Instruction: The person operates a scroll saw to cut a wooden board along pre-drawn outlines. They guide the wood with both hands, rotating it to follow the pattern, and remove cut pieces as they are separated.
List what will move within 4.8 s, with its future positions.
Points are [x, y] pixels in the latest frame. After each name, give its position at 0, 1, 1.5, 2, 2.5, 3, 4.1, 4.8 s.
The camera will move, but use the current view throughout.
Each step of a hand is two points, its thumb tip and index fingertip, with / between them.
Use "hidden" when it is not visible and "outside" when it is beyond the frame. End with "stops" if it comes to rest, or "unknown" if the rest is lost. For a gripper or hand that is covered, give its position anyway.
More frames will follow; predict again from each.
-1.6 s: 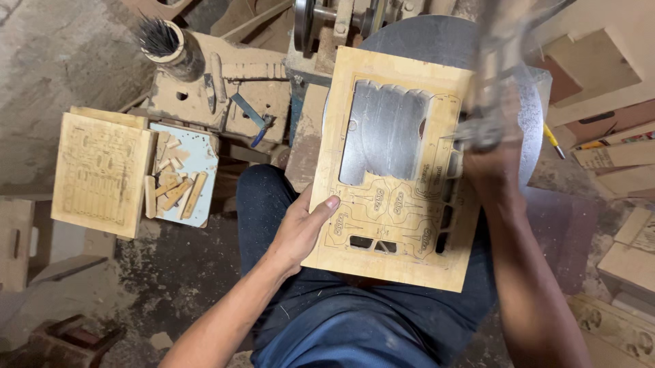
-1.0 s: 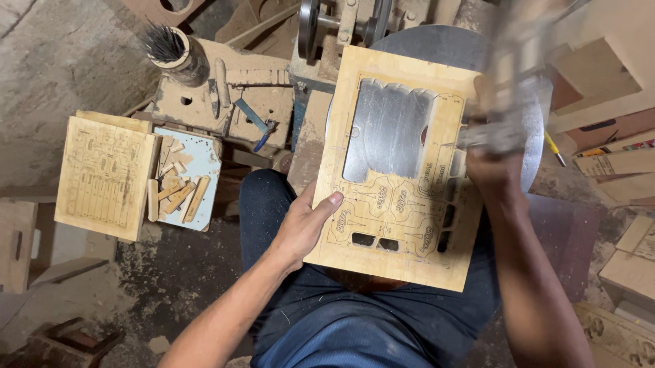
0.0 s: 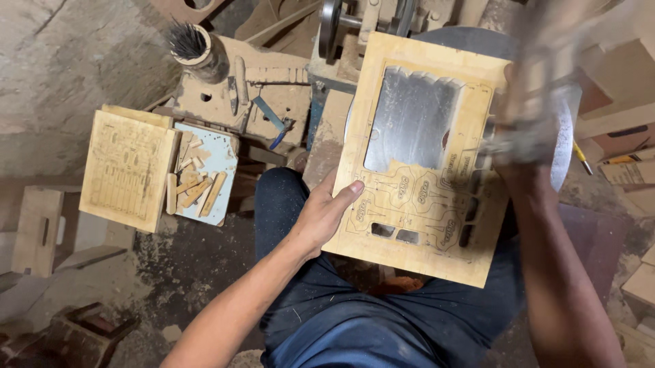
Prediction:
patterned wooden board with cutouts: [422, 158] [428, 149] [428, 141] [423, 137] [428, 132] [429, 128] [424, 161] [426, 174]
left hand: [358, 185]/[361, 167] [363, 174]/[357, 150] [366, 166]/[350, 142] [363, 160]/[346, 136] [363, 156]/[351, 137] [361, 162]/[351, 141] [470, 132]/[469, 88] [456, 120]/[423, 94]
right hand: [519, 107]/[532, 68] [545, 78]/[527, 65] [555, 79]/[522, 61] [549, 70]/[528, 62] [535, 70]/[524, 62] [472, 179]/[501, 148] [453, 244]/[479, 219] [494, 235]/[516, 216]

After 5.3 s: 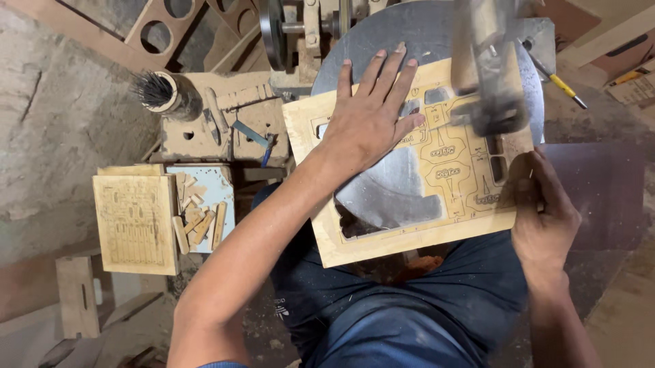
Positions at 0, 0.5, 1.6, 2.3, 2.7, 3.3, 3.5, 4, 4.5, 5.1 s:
patterned wooden board with cutouts: [411, 156] [413, 154] [428, 148] [433, 147] [443, 144] [445, 146] [445, 142] [444, 141] [438, 138] [436, 135]
left hand: [422, 121]/[410, 63] [423, 124]/[411, 60] [424, 128]/[400, 64] [423, 130]/[434, 84] [419, 130]/[422, 84] [422, 141]/[423, 93] [420, 144]/[424, 98] [418, 145]/[417, 100] [416, 142]/[414, 97] [416, 141]/[412, 95]
right hand: [524, 181]/[535, 154] [529, 176]/[536, 151] [548, 151]/[556, 130] [558, 154]/[596, 134] [442, 256]/[438, 236] [489, 238]/[514, 204] [503, 228]/[524, 199] [518, 211]/[534, 184] [519, 207]/[534, 179] [519, 204]/[537, 176]

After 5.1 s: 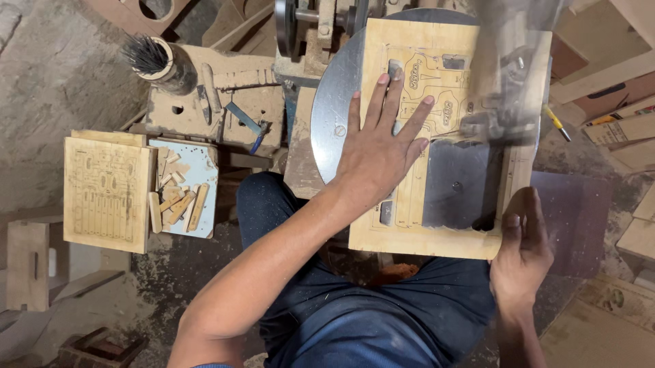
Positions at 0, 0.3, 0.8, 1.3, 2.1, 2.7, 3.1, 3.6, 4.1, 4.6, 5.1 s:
patterned wooden board with cutouts: [448, 141] [449, 139] [450, 138] [450, 138] [445, 127] [443, 158] [456, 164] [436, 163] [439, 161] [456, 170] [443, 172]
narrow wooden strip: hidden hidden hidden hidden hidden [405, 157] [403, 179] [403, 179] [403, 179] [363, 165] [322, 149]
left hand: [426, 145]/[429, 98] [426, 144]/[429, 97] [426, 143]/[428, 95] [428, 143]/[429, 96] [427, 178]/[404, 115] [397, 199]/[391, 173] [380, 232]/[361, 201] [320, 224]/[313, 187] [329, 230]/[311, 189] [330, 246]/[313, 203] [312, 179]/[283, 161]
right hand: [514, 219]/[534, 193] [513, 216]/[533, 191] [515, 213]/[536, 189] [518, 212]/[536, 189] [502, 205]/[524, 178] [476, 223]/[503, 199] [542, 205]/[570, 181] [486, 159]/[510, 131] [370, 281]/[354, 264] [437, 267]/[401, 269] [448, 248]/[425, 231]

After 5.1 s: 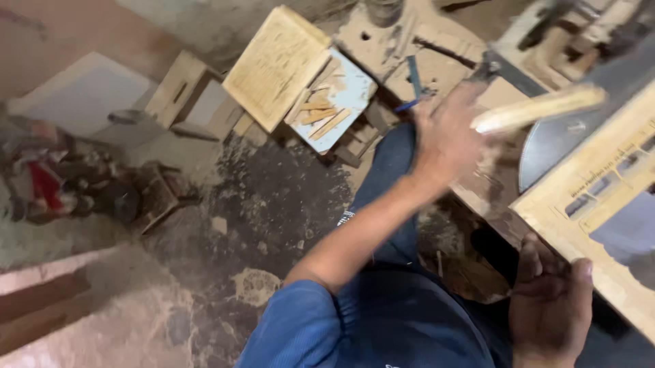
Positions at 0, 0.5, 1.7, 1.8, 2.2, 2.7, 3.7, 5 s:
patterned wooden board with cutouts: [619, 204] [630, 211] outside outside outside outside outside [581, 105]
narrow wooden strip: [539, 108] [345, 93] [393, 96] stops
left hand: [487, 139]/[475, 109] [359, 102]/[326, 79] [548, 213]/[618, 162] [547, 209]/[618, 158] [555, 209]/[627, 157] [554, 208]/[626, 155] [561, 211]/[627, 148] [573, 220]/[624, 167]
right hand: [587, 269]/[563, 245] [600, 262]/[592, 247] [604, 210]/[653, 197] [605, 206]/[653, 193] [611, 206]/[649, 198] [618, 204]/[654, 197] [623, 199]/outside [617, 213]/outside

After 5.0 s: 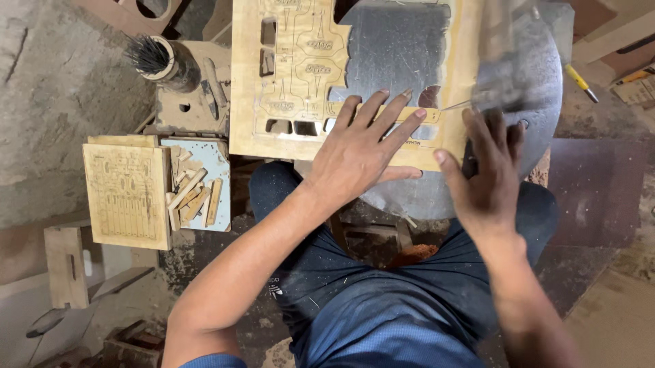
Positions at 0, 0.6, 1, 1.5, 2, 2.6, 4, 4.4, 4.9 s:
patterned wooden board with cutouts: [356, 70] [337, 87] [333, 88] [328, 93] [347, 129] [347, 155] [382, 186] stops
left hand: [418, 177]/[420, 111] [425, 175]/[409, 111] [427, 171]/[407, 107] [395, 138]/[377, 94] [260, 117]/[252, 97] [270, 168]/[271, 154] [314, 226]/[327, 216] stops
right hand: [444, 151]/[466, 114] [440, 146]/[456, 113] [441, 141]/[455, 109] [432, 146]/[453, 112] [451, 146]/[462, 131] [458, 138]/[469, 121] [461, 116]/[461, 119] [460, 109]/[463, 100] [465, 122]/[472, 130]

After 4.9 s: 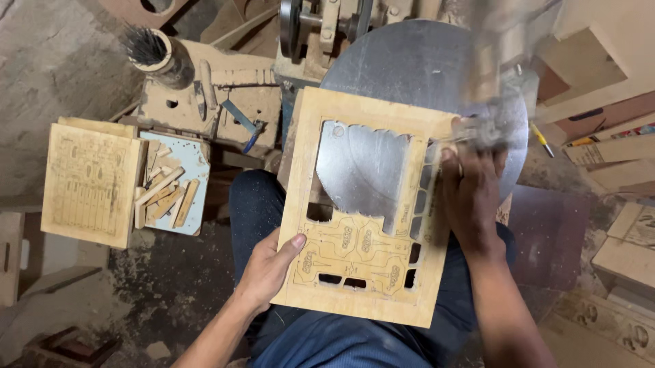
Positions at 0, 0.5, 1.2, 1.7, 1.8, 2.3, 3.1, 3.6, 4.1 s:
patterned wooden board with cutouts: [368, 206] [368, 193] [371, 188] [369, 185] [368, 182] [369, 180] [369, 171] [373, 165] [374, 159]
left hand: [301, 236]/[312, 228] [301, 228]/[312, 221] [306, 222]/[314, 213] [306, 218]/[315, 210] [305, 217]/[315, 209] [305, 213]/[315, 206] [307, 204]/[317, 196] [309, 199]/[319, 191] [309, 191]/[319, 184]
right hand: [448, 158]/[453, 167] [450, 140]/[447, 122] [453, 139]/[454, 119] [451, 127]/[464, 105] [450, 132]/[468, 107] [465, 127]/[462, 127] [465, 123]/[465, 117] [462, 117]/[472, 94] [464, 104]/[487, 70]

